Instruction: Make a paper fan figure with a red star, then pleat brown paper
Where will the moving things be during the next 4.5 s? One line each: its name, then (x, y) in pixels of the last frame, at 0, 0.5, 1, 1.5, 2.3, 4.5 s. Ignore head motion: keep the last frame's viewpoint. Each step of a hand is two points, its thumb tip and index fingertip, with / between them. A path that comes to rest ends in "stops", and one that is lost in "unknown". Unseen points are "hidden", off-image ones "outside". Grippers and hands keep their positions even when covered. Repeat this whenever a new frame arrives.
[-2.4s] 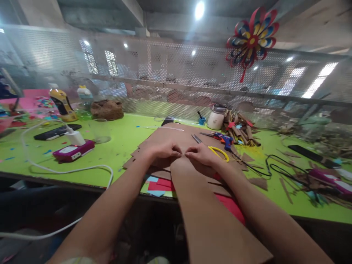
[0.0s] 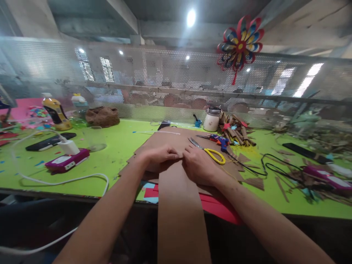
long brown paper strip with pleated end: (181, 209) (184, 206) (184, 199) (194, 200) (201, 200) (198, 177)
left hand: (181, 159)/(180, 163) (184, 156)/(187, 159) unknown
right hand: (186, 160)/(185, 161) (189, 155)/(190, 162) (190, 152)/(191, 158) (191, 156)/(187, 156) (195, 150)/(198, 156) (185, 158)/(184, 160)

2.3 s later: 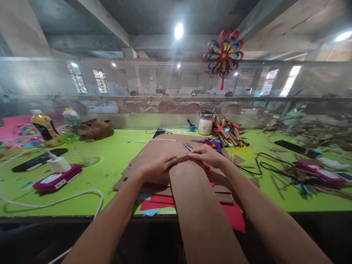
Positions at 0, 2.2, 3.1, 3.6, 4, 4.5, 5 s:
long brown paper strip with pleated end: (199, 208) (195, 184) (179, 224) (179, 225) (181, 221) (189, 217) (183, 217)
left hand: (177, 164)/(183, 163) (176, 158)/(178, 160) (174, 170)/(175, 172) (175, 173)/(176, 174) (178, 165)/(177, 171) (180, 169)/(177, 174) (182, 167)/(185, 168)
right hand: (189, 156)/(193, 162) (181, 165)/(180, 167) (188, 171)/(187, 172) (187, 173)/(189, 175) (185, 169)/(185, 169) (184, 167)/(182, 166) (183, 163)/(190, 169)

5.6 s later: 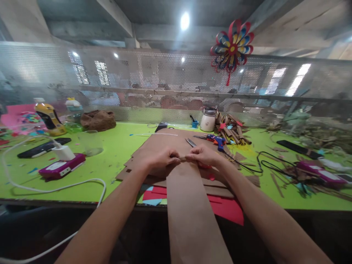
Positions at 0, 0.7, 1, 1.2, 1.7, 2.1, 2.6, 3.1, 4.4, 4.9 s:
long brown paper strip with pleated end: (190, 209) (191, 209) (189, 208) (188, 207) (192, 205) (187, 206) (188, 205) (184, 203) (180, 197) (165, 199)
left hand: (181, 161)/(182, 165) (181, 161)/(179, 164) (181, 161)/(180, 165) (179, 160)/(178, 164) (181, 159)/(177, 163) (182, 159)/(182, 163) (180, 157)/(176, 161) (179, 156)/(172, 161) (183, 159)/(186, 159) (174, 142)/(177, 146)
right hand: (187, 157)/(194, 162) (187, 158)/(190, 163) (186, 159)/(187, 165) (187, 159)/(188, 164) (187, 158)/(186, 162) (185, 159)/(184, 163) (188, 156)/(191, 161) (191, 155)/(196, 161) (188, 159)/(184, 155) (186, 159)/(186, 159)

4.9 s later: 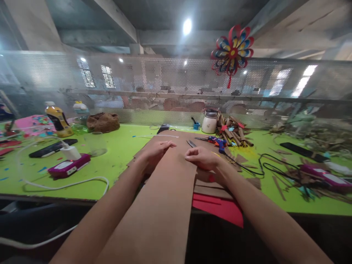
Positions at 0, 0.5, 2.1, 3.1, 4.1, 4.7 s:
long brown paper strip with pleated end: (165, 199) (173, 209) (186, 201) (183, 205) (195, 205) (194, 205)
left hand: (174, 143)/(178, 147) (180, 165)/(180, 167) (180, 156)/(180, 163) (184, 159)/(186, 161) (180, 161)/(181, 165) (181, 160)/(177, 165)
right hand: (186, 160)/(186, 160) (184, 165)/(184, 166) (189, 157)/(188, 158) (187, 156)/(194, 164) (190, 155)/(192, 160) (193, 156)/(194, 161)

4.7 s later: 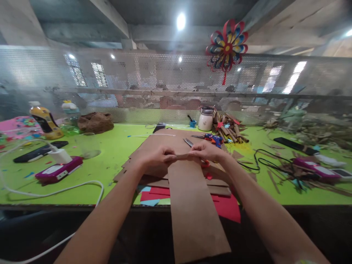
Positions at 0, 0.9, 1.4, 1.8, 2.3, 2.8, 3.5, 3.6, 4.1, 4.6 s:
long brown paper strip with pleated end: (193, 204) (191, 200) (187, 195) (149, 190) (180, 210) (179, 209) (178, 208) (178, 208) (186, 204) (192, 201)
left hand: (178, 159)/(173, 164) (176, 156)/(168, 163) (177, 154)/(181, 158) unknown
right hand: (189, 154)/(191, 160) (190, 154)/(193, 158) (186, 157)/(180, 151) (183, 155)/(182, 158) (181, 165)/(181, 167) (189, 166)/(187, 167) (186, 167)/(188, 167) (186, 168)/(188, 168) (186, 162)/(185, 162) (185, 160)/(185, 160)

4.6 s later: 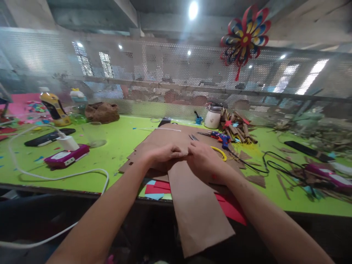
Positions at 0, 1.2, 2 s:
long brown paper strip with pleated end: (196, 198) (184, 197) (180, 196)

